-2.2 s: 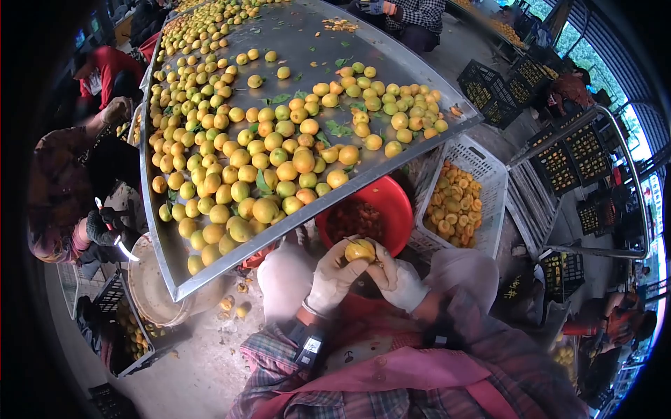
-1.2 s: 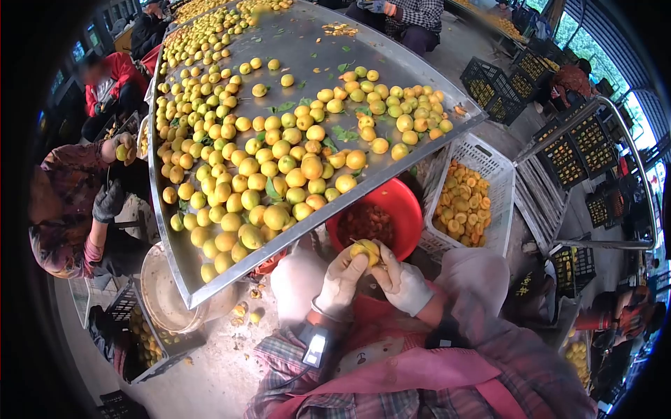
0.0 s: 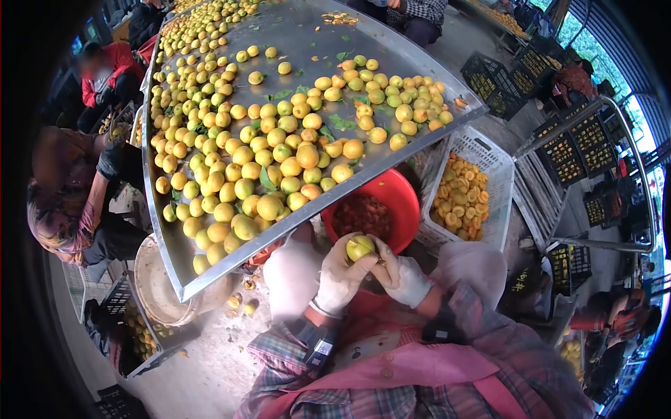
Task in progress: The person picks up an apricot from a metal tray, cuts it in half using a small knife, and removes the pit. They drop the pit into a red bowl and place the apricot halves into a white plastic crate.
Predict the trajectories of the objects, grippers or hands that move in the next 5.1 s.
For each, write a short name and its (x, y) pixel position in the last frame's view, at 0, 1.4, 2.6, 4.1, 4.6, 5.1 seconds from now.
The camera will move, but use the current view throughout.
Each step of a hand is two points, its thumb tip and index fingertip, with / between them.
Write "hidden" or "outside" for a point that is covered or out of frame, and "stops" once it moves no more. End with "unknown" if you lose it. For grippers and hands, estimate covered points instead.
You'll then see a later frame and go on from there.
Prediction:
yellow-green apricot: (361, 248) (378, 273) (392, 275) (371, 264) stops
small red-handled knife: (376, 255) (396, 280) (406, 280) (432, 288) (438, 232) (427, 233)
left hand: (372, 256)/(365, 240) (391, 284)/(387, 264) (392, 289)/(393, 286) (379, 277)/(379, 250) (383, 275)/(384, 251) (385, 275)/(387, 252)
right hand: (371, 268)/(376, 236) (380, 289)/(372, 257) (401, 286)/(385, 266) (420, 277)/(406, 274) (435, 213)/(430, 197) (404, 225)/(402, 206)

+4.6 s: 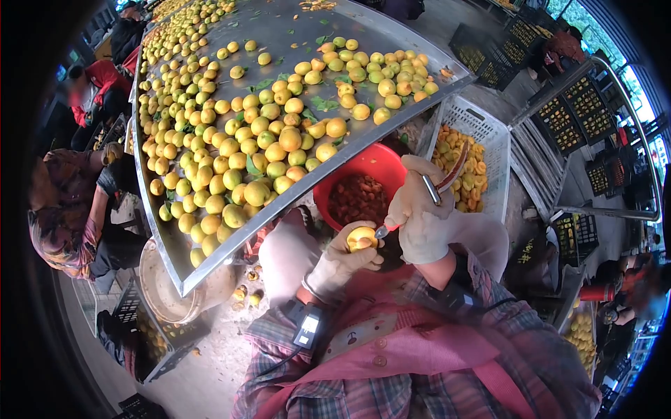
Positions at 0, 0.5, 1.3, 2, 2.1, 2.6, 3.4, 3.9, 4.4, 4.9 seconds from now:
yellow-green apricot: (362, 240) (361, 241) (358, 243) (365, 248) (366, 248) (367, 241) (371, 252) (371, 252) (363, 234) (393, 203)
small red-handled knife: (419, 199) (407, 201) (374, 212) (402, 190) (404, 193) (387, 229) (382, 225) (376, 234) (390, 212) (411, 226)
left hand: (371, 251)/(372, 226) (372, 250)/(374, 227) (376, 253)/(377, 239) (379, 256)/(380, 239) (380, 256)/(381, 239) (381, 249)/(380, 236) (377, 247)/(378, 243) (378, 250)/(377, 246) (353, 224)/(367, 225) (350, 220)/(362, 214)
right hand: (413, 179)/(407, 163) (382, 195)/(378, 175) (350, 216)/(337, 202) (391, 187)/(374, 177) (391, 179)/(377, 173) (394, 184)/(396, 184) (371, 237)/(371, 239) (369, 242)/(373, 237) (373, 217)/(373, 213) (407, 198)/(398, 202)

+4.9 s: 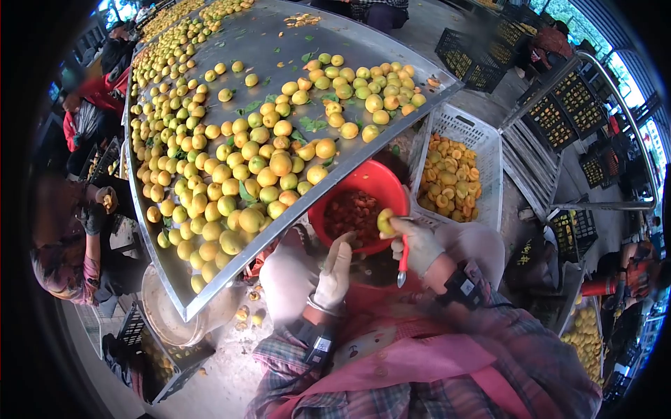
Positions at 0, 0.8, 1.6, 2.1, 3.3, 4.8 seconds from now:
small red-handled knife: (405, 243) (294, 160) (341, 214) (360, 235) (356, 249) (354, 247)
yellow-orange apricot: (280, 163) (275, 165) (316, 224) (337, 240) stops
left hand: (343, 243)/(356, 235) (325, 242)/(338, 232) (305, 238)/(317, 220) (339, 251)/(338, 226) (338, 257)/(350, 240) (338, 247)/(342, 231)
right hand: (399, 216)/(391, 221) (283, 175)/(291, 149) (326, 232)/(315, 206) (360, 252)/(351, 226) (357, 265)/(356, 227) (352, 260)/(353, 224)

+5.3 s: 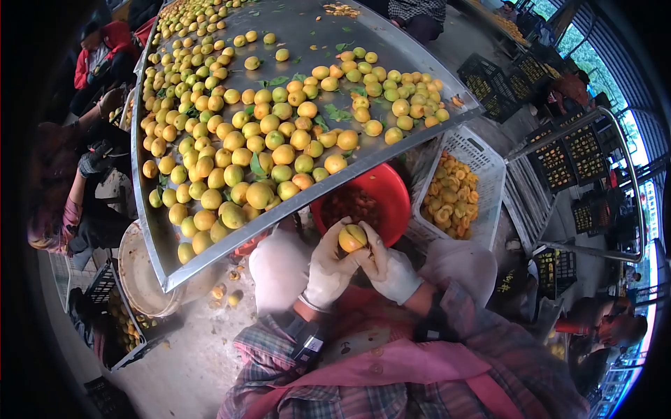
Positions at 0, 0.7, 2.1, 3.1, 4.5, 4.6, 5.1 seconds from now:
small red-handled knife: (365, 243) (363, 244) (383, 276) (377, 263) (371, 261) (376, 265) (376, 268)
yellow-orange apricot: (352, 238) (350, 239) (365, 272) (362, 255) (356, 250) (360, 254) (359, 259)
left hand: (365, 247)/(350, 222) (362, 248)/(355, 228) (380, 283)/(370, 263) (377, 269)/(366, 247) (369, 263)/(358, 241) (371, 266)/(360, 245) (372, 271)/(364, 254)
right hand: (360, 257)/(368, 222) (358, 257)/(366, 223) (374, 295)/(358, 258) (367, 275)/(367, 234) (359, 271)/(361, 232) (361, 272)/(364, 233) (360, 278)/(356, 241)

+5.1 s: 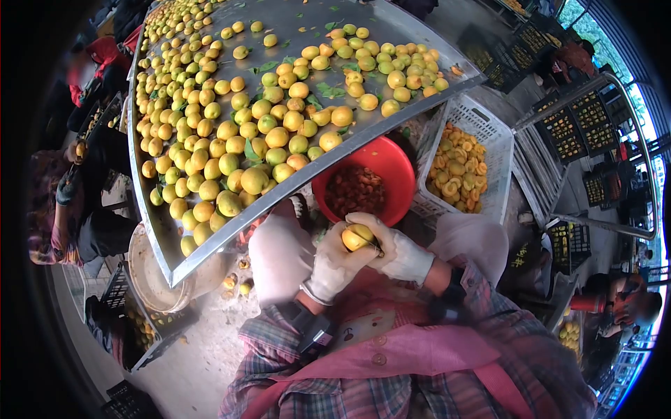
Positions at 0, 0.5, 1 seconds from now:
left hand: (372, 249)/(363, 233) (374, 257)/(375, 243) (373, 252)/(367, 231)
right hand: (360, 257)/(352, 219) (364, 269)/(347, 232) (368, 259)/(359, 209)

